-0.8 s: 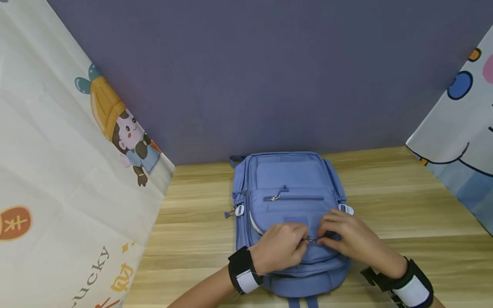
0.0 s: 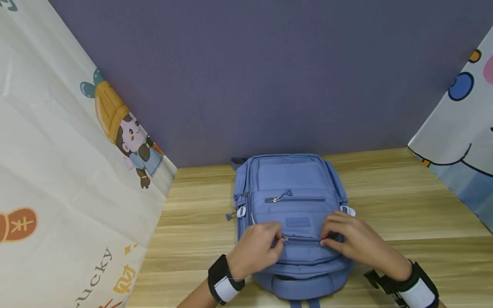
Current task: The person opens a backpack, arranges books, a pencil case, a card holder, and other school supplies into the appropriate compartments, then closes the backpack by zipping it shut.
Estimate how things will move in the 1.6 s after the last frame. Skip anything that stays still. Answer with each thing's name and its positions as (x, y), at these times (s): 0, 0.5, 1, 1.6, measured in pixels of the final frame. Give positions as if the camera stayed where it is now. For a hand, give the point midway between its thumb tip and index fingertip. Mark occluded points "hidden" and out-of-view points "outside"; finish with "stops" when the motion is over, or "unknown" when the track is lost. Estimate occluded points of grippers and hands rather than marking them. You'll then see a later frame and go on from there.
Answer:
left hand: (282, 245) (261, 239) (250, 223) (249, 205)

